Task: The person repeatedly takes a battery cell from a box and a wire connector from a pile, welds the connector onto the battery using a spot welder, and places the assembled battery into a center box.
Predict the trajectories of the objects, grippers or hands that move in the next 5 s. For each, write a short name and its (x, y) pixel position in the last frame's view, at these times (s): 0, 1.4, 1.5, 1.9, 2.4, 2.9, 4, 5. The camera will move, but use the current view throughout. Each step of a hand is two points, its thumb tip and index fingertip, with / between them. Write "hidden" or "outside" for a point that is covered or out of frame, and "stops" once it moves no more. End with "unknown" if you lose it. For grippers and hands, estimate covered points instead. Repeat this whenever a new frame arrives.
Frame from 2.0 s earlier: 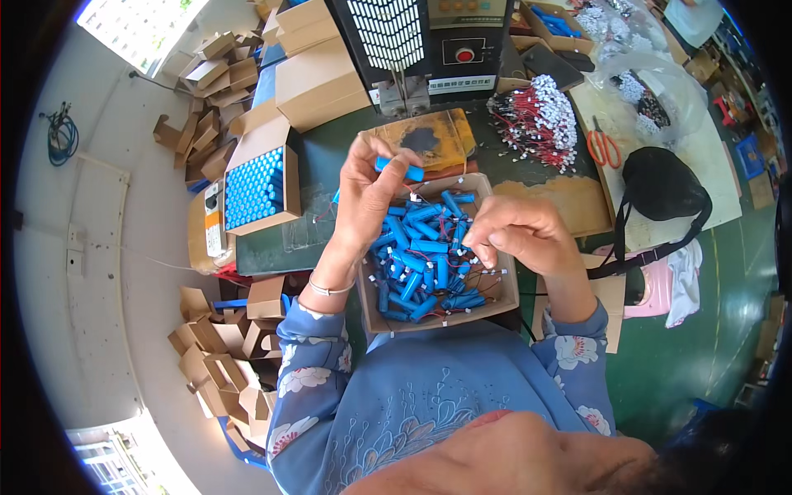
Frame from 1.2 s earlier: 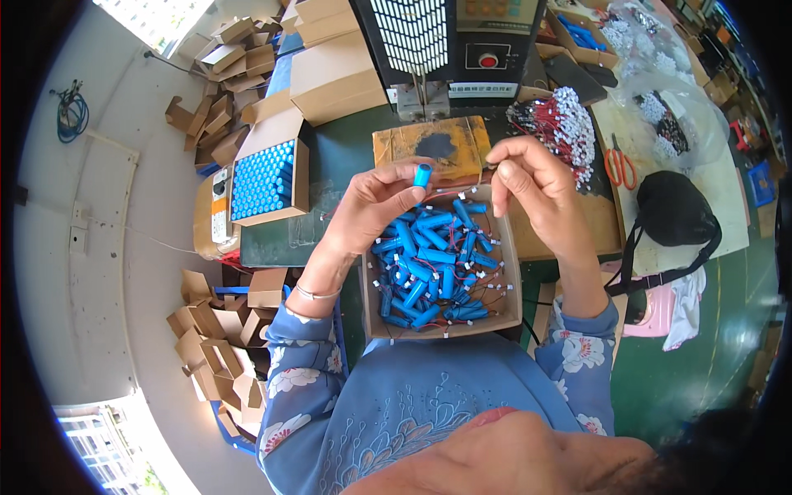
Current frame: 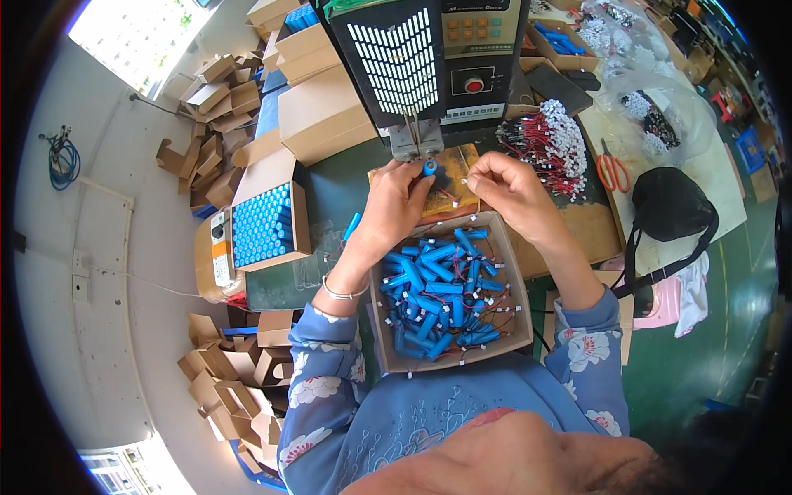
blue battery cell: (353, 226) (353, 226) (353, 226) (358, 221) (353, 194) (391, 202) (426, 169) hidden
red and black wire connector: hidden hidden hidden (461, 262) (450, 244) (435, 220) (442, 176) hidden
left hand: (428, 179)/(431, 163) (420, 185)/(420, 178) (418, 187)/(420, 178) (360, 231)/(351, 214) (359, 187)/(361, 189) (402, 207)/(401, 195) (428, 180)/(428, 173) (394, 194)/(394, 175)
right hand: (468, 182)/(472, 188) (429, 167)/(435, 173) (430, 171)/(436, 177) (481, 262)/(472, 258) (392, 261)/(385, 223) (466, 215)/(458, 211) (432, 165)/(440, 175) (490, 243)/(483, 240)

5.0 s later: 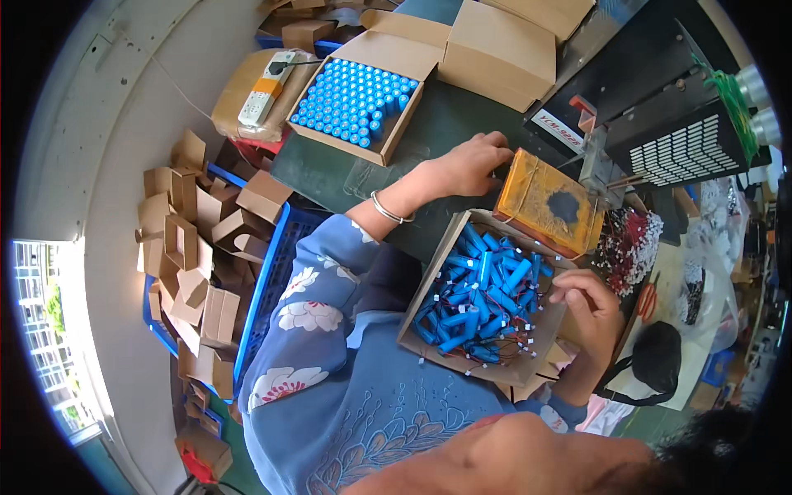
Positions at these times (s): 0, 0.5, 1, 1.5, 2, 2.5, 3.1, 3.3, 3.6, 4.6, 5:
blue battery cell: hidden hidden hidden hidden hidden hidden hidden hidden (408, 220) (559, 185) (558, 182)
red and black wire connector: hidden hidden hidden hidden (455, 209) (541, 283) (587, 296) (586, 298) (577, 256) (569, 200) (583, 195)
left hand: (498, 172)/(511, 156) (450, 134)/(447, 137) (391, 134)/(400, 138) (417, 144)/(444, 157) (478, 214)/(506, 177) (391, 102)/(405, 87) (396, 95)/(407, 86) (385, 81)/(390, 77) (405, 205)/(428, 215) (554, 196)/(556, 191) (552, 190)/(551, 182)
right hand: (567, 294)/(560, 284) (567, 299)/(559, 286) (349, 427)/(365, 230) (540, 478)/(570, 411) (490, 255)/(533, 192) (560, 277)/(549, 275) (600, 302)/(599, 304) (593, 299)/(590, 303) (575, 265)/(567, 268) (571, 194)/(567, 203) (589, 216)/(590, 206)

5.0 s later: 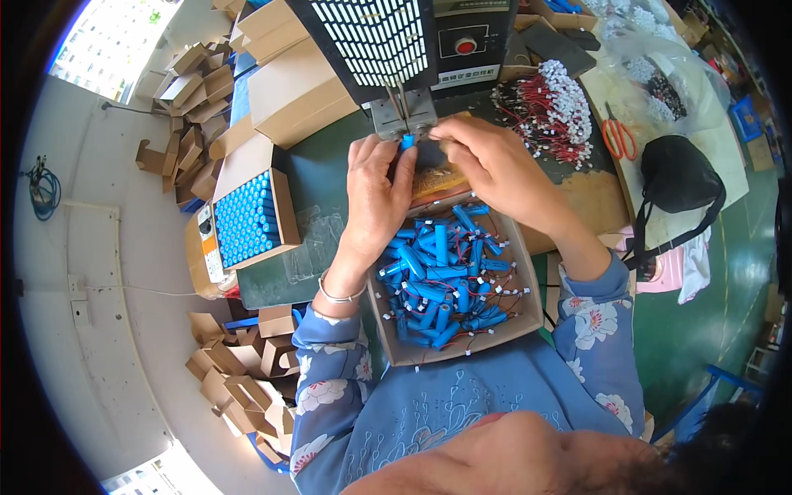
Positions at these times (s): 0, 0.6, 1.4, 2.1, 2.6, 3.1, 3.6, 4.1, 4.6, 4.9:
blue battery cell: (408, 142) (405, 151) (424, 141) (416, 145) (414, 143) (440, 209) hidden hidden hidden hidden
blue battery cell: hidden hidden hidden hidden hidden hidden hidden (253, 224) (369, 191) (410, 147)
red and black wire connector: (428, 135) (452, 184) (448, 165) (430, 152) (427, 154) (457, 223) hidden hidden hidden hidden
left hand: (411, 153)/(404, 148) (421, 152)/(415, 148) (429, 154)/(422, 155) (420, 154)/(415, 153) (417, 152)/(416, 150) (355, 177)/(354, 159) (270, 230)/(269, 223) (237, 223)/(252, 218) (379, 196)/(384, 182) (416, 158)/(415, 142)
right hand: (451, 145)/(445, 135) (483, 171)/(464, 163) (464, 161)/(460, 158) (421, 141)/(422, 135) (420, 139)/(419, 137) (467, 217)/(460, 214) (574, 168)/(576, 160) (577, 182)/(578, 166) (602, 170)/(601, 149) (604, 178)/(607, 177)

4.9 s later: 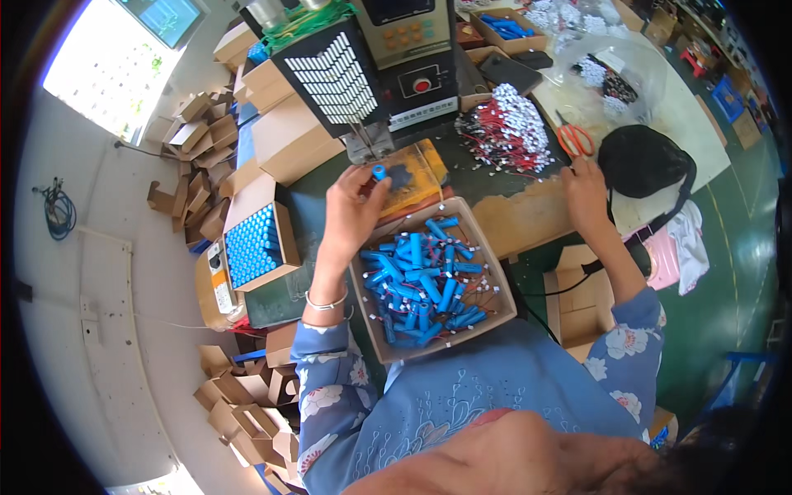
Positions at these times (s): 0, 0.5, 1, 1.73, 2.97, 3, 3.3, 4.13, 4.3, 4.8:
blue battery cell: hidden hidden hidden hidden hidden hidden hidden (372, 182) (388, 171) (383, 173)
red and black wire connector: (549, 177) (402, 173) (392, 173) (401, 182) hidden hidden hidden hidden hidden hidden
red and black wire connector: hidden hidden hidden hidden hidden hidden hidden hidden (420, 173) (393, 168)
left hand: (386, 182)/(384, 170) (389, 181)/(386, 177) (386, 181)/(384, 175) (391, 177)/(385, 175) (271, 253)/(266, 245) (270, 258)/(265, 249) (264, 256)/(262, 254) (375, 194)/(372, 186) (389, 183)/(380, 188) (386, 181)/(383, 180)
right hand: (563, 177)/(566, 175) (398, 167)/(402, 172) (388, 169)/(392, 170) (403, 176)/(403, 181) (509, 169)/(502, 163) (519, 170)/(515, 163) (528, 187)/(526, 176) (516, 174)/(515, 170) (433, 175)/(436, 175) (389, 166)/(396, 172)

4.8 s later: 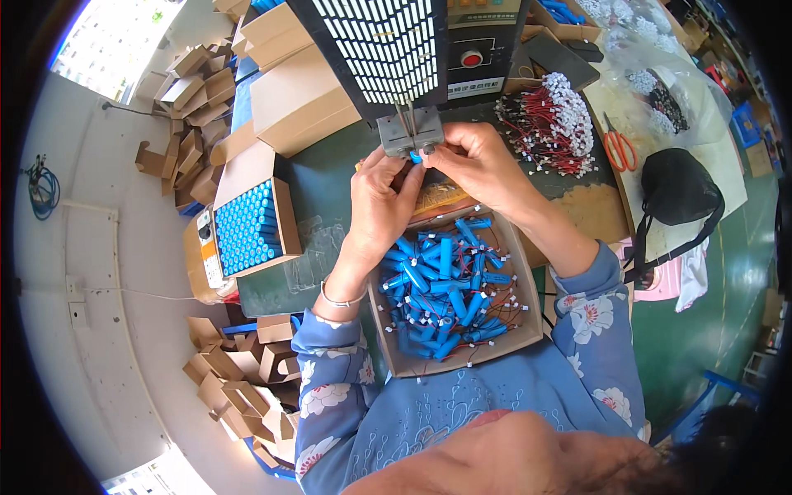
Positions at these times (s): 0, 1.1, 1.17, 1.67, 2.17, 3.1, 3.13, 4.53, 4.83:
blue battery cell: (416, 157) (423, 158) (422, 157) (422, 159) (447, 283) stops
blue battery cell: hidden hidden hidden hidden hidden (351, 180) (355, 174) (415, 156) (422, 161)
red and black wire connector: hidden hidden hidden hidden hidden (564, 183) (564, 180) (427, 157) (440, 164)
left hand: (419, 169)/(415, 167) (428, 169)/(424, 161) (427, 170)/(424, 160) (426, 177)/(424, 161) (261, 224)/(248, 215) (358, 173)/(350, 149) (361, 173)/(351, 149) (422, 168)/(419, 163) (426, 173)/(416, 174)
right hand: (427, 153)/(433, 159) (433, 153)/(441, 161) (431, 153)/(439, 161) (434, 163)/(436, 166) (561, 177)/(564, 168) (576, 194)/(576, 191) (576, 193)/(576, 189) (426, 152)/(430, 159) (443, 167)/(445, 153)

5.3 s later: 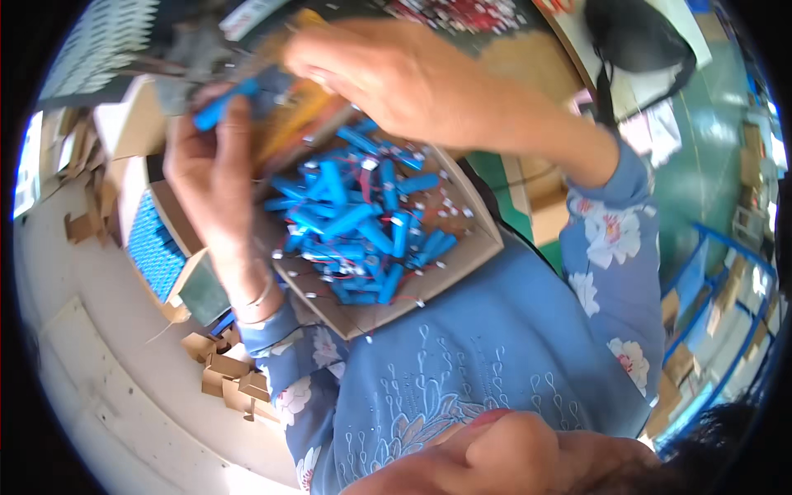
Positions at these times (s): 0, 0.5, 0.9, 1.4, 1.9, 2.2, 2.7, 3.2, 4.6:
blue battery cell: (225, 105) (259, 88) (258, 88) (253, 90) hidden hidden hidden hidden hidden
blue battery cell: hidden hidden hidden hidden hidden hidden (165, 176) (235, 122) (257, 84)
red and black wire connector: (292, 82) (278, 90) (273, 82) (262, 89) hidden hidden hidden hidden hidden
red and black wire connector: hidden hidden hidden hidden hidden hidden (454, 2) (505, 11) (273, 77)
left hand: (234, 96)/(231, 88) (272, 98)/(264, 101) (271, 100)/(265, 95) (267, 96)/(259, 92) (168, 237)/(153, 230) (167, 219)/(156, 219) (144, 176)/(147, 145) (261, 127)/(244, 118) (271, 91)/(265, 91)
right hand: (325, 78)/(315, 69) (278, 77)/(278, 72) (265, 81)/(281, 91) (252, 83)/(281, 95) (463, 18)/(468, 17) (468, 45)/(468, 40) (463, 15)/(456, 7) (516, 19)/(516, 5) (259, 72)/(271, 75)

